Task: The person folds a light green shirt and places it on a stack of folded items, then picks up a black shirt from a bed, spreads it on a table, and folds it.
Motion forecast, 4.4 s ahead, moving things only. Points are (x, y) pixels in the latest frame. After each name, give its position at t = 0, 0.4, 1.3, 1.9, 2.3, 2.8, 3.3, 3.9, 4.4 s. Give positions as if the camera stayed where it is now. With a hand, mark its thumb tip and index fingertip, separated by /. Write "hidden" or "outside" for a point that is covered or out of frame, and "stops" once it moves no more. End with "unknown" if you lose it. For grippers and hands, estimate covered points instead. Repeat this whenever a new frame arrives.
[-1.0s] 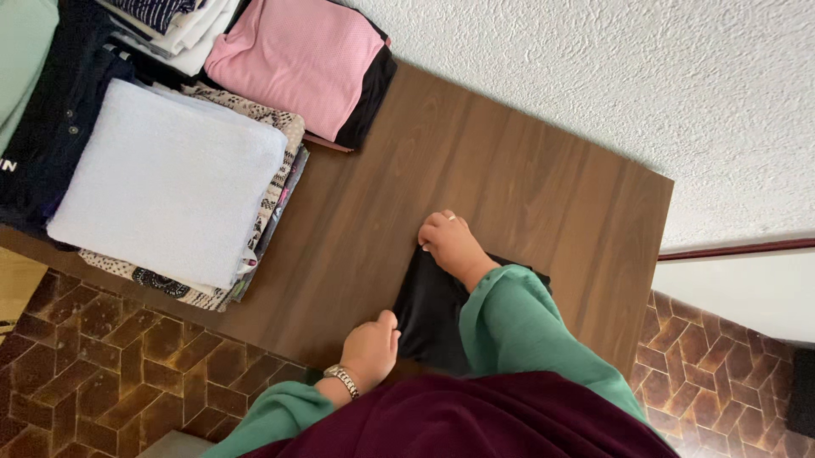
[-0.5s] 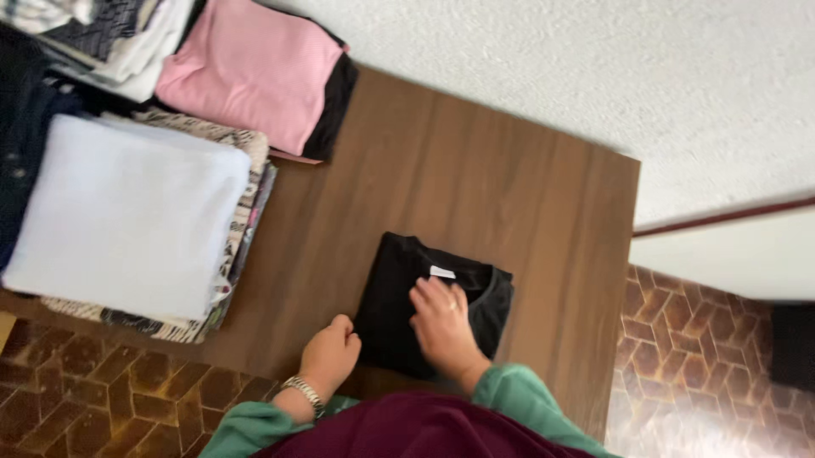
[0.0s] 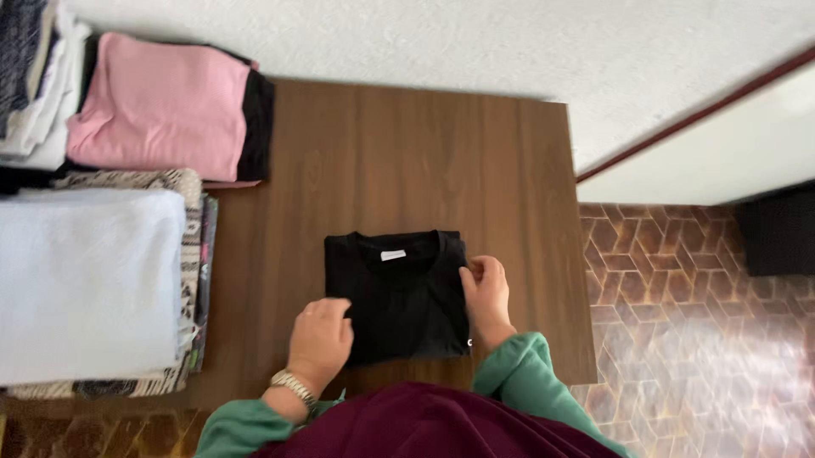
folded black t-shirt: (395, 299) (410, 304) (415, 286) (415, 286) (415, 286) (415, 286) (427, 302) (411, 366) (420, 416)
left hand: (344, 325)/(345, 309) (364, 308)/(358, 274) (390, 301)/(366, 255) (392, 317)/(385, 275) (378, 317)/(361, 272) (376, 348)/(372, 303) (371, 320)/(353, 300) (358, 348)/(352, 339) (361, 364)/(349, 361)
right hand: (460, 273)/(467, 264) (462, 259)/(465, 256) (418, 288)/(434, 252) (408, 305)/(410, 270) (421, 311)/(435, 270) (432, 345)/(442, 300) (469, 312)/(487, 304) (482, 343)/(489, 321) (478, 366)/(481, 367)

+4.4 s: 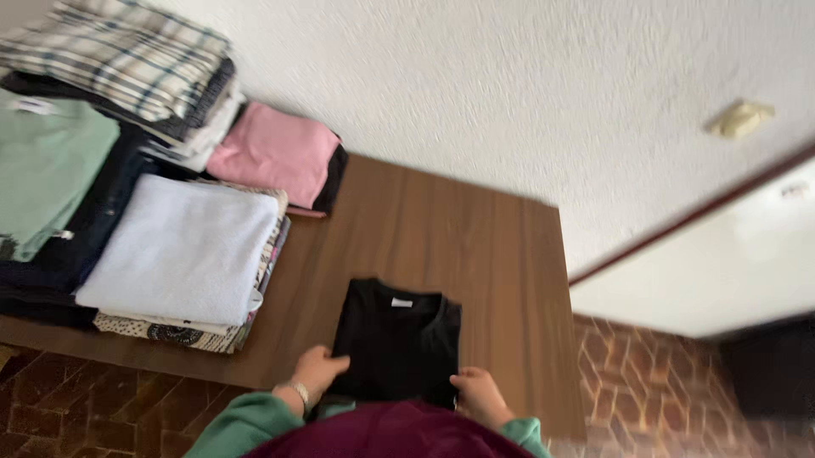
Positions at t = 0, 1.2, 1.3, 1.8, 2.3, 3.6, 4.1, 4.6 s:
folded black t-shirt: (399, 346) (300, 385) (202, 401) outside outside outside outside outside
left hand: (349, 361)/(338, 362) (249, 363)/(217, 388) (179, 366)/(130, 391) outside outside outside outside outside
right hand: (450, 378)/(452, 378) (411, 343)/(414, 319) (353, 354)/(362, 323) (174, 315)/(197, 278) (55, 199)/(78, 162) outside outside outside

